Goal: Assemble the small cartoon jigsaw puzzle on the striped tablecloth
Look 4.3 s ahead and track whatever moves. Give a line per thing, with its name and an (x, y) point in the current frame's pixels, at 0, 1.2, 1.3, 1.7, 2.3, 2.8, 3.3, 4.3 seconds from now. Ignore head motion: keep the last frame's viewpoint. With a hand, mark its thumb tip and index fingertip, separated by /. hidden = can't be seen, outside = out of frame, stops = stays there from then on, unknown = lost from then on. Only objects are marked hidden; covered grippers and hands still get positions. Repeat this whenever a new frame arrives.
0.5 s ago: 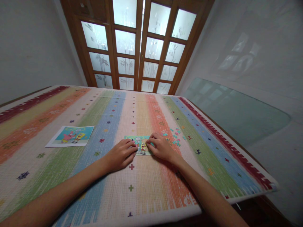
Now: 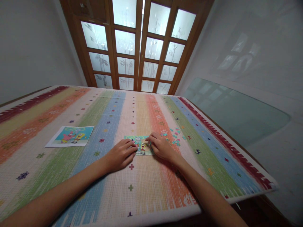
small teal puzzle piece: hidden (166, 140) (166, 140) (158, 145) (147, 151) stops
right hand: (148, 143)/(145, 144) (166, 141)/(167, 141) (166, 141)/(167, 141) (160, 143)/(159, 144) (147, 151)/(149, 151) (147, 151)/(148, 150) (147, 150)/(147, 150) (153, 149)/(148, 152)

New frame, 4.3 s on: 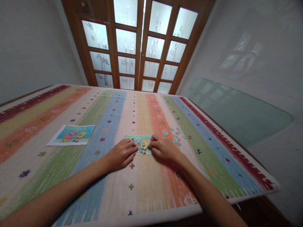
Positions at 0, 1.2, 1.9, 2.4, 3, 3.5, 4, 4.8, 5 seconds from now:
small teal puzzle piece: (175, 142) (175, 142) (175, 142) (174, 143) (175, 142) (168, 143) (143, 148) (145, 147) (146, 145)
left hand: (136, 153)/(140, 151) (135, 153)/(140, 152) (135, 153)/(139, 151) (135, 154)/(140, 151) (135, 153)/(140, 152) (135, 154)/(139, 152) (136, 156)/(140, 153) (138, 160)/(141, 152) (138, 160)/(141, 153)
right hand: (153, 148)/(148, 151) (156, 141)/(151, 141) (178, 141)/(180, 143) (174, 144)/(177, 145) (173, 148)/(176, 145) (169, 145)/(170, 145) (147, 149)/(145, 151) (146, 147)/(146, 148) (148, 145)/(145, 145)

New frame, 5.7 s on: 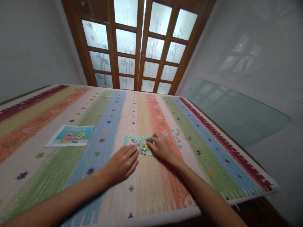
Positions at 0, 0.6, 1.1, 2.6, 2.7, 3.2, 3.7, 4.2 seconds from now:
small teal puzzle piece: (178, 129) (178, 129) (178, 129) (179, 131) (179, 130) (174, 130) (144, 142) (145, 144)
right hand: (147, 143)/(146, 142) (150, 142)/(146, 142) (151, 142)/(146, 143) (180, 133)/(179, 134) (180, 133)/(179, 134) (174, 130)/(175, 131) (146, 143)/(143, 144) (146, 146)/(145, 147)

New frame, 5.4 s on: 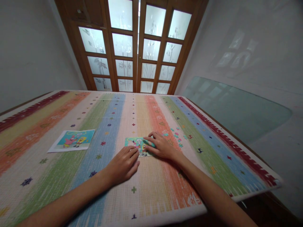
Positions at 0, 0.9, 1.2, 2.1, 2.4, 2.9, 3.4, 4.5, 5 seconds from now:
small teal puzzle piece: (181, 146) (181, 146) (181, 146) (181, 146) (180, 144) (181, 146) (157, 149) (150, 147) (150, 147)
right hand: (145, 147)/(142, 141) (153, 142)/(150, 134) (174, 129)/(170, 126) (183, 138)/(181, 139) (181, 144)/(184, 144) (180, 147)/(182, 147) (158, 150)/(159, 148) (151, 148)/(149, 149) (157, 139)/(156, 141)

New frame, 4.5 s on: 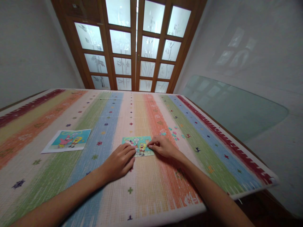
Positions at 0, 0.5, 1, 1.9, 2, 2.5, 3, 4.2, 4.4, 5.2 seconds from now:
small teal puzzle piece: (174, 136) (174, 136) (174, 136) (167, 136) (159, 139) (149, 146) stops
right hand: (149, 147)/(147, 149) (155, 138)/(154, 141) (184, 129)/(180, 129) (167, 137)/(168, 137) (160, 140)/(159, 140) (151, 148)/(149, 148) (152, 147)/(150, 147) (153, 145)/(147, 146) (153, 147)/(147, 149) (166, 135)/(165, 135)

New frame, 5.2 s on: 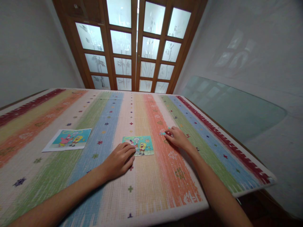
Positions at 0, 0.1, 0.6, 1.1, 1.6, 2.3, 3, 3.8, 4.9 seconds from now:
turquoise puzzle piece: (163, 134) (163, 134) (158, 136) (151, 139) (149, 140) (149, 141) hidden hidden hidden
left hand: (134, 157)/(139, 154) (134, 157)/(139, 154) (134, 157)/(139, 154) (134, 157)/(139, 154) (134, 157)/(139, 154) (134, 156)/(139, 154) (132, 151)/(135, 149) (123, 153)/(127, 136) (124, 154)/(127, 140)
right hand: (166, 135)/(165, 135) (165, 135)/(165, 136) (159, 137)/(160, 136) (151, 141)/(149, 141) (149, 141)/(148, 142) (152, 141)/(147, 143) (142, 153)/(137, 142) (142, 154)/(136, 144) (143, 154)/(138, 144)

